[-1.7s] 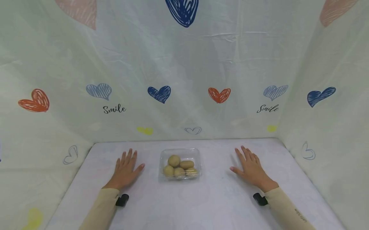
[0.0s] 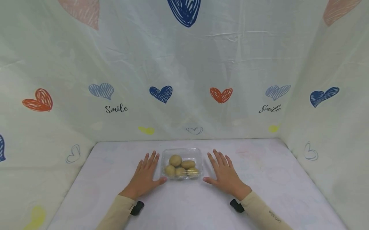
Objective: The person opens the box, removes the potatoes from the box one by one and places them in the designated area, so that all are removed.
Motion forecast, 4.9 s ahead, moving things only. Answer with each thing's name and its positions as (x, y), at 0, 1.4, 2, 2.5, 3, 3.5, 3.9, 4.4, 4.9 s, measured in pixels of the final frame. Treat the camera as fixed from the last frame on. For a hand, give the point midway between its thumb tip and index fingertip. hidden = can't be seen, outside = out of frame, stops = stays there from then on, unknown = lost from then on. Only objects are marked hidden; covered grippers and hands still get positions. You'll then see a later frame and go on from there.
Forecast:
left hand: (159, 168) (169, 169) stops
right hand: (205, 168) (190, 169) stops

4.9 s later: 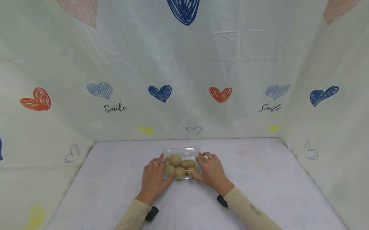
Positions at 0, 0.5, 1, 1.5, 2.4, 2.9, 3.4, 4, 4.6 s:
left hand: (168, 168) (168, 168) (168, 169) (168, 169) (168, 170) (165, 169) (163, 168) (163, 162) (158, 162)
right hand: (192, 167) (193, 167) (193, 168) (195, 166) (194, 167) (194, 167) (195, 166) (196, 160) (197, 151)

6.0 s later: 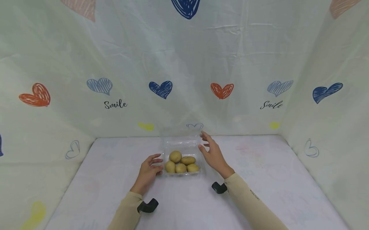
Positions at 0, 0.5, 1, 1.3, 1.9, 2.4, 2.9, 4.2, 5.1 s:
right hand: (199, 139) (199, 138) (198, 138) (197, 141) (188, 156) (186, 160) (186, 162) (185, 161) (186, 159)

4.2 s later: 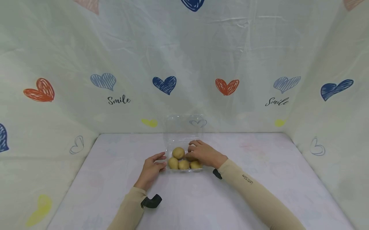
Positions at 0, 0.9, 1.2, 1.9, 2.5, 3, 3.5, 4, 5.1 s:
oblong yellow potato: (191, 157) (192, 156) (193, 155) (198, 154) (209, 152) (219, 151) (223, 150) stops
right hand: (188, 158) (189, 156) (189, 156) (195, 157) (207, 155) (216, 153) (221, 152) (222, 151) (225, 151)

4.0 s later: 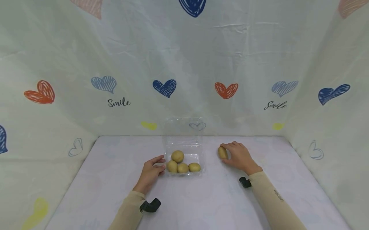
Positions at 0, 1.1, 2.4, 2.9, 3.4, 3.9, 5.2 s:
right hand: (221, 154) (224, 154) (223, 153) (211, 157) (200, 162) (192, 165) (190, 169)

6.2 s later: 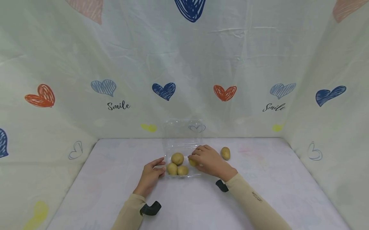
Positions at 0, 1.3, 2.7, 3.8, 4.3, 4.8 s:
small oval yellow potato: (194, 162) (231, 155) (236, 154) (235, 153) (236, 153) hidden
right hand: (191, 164) (228, 157) (235, 155) (235, 156) (236, 155) (223, 156)

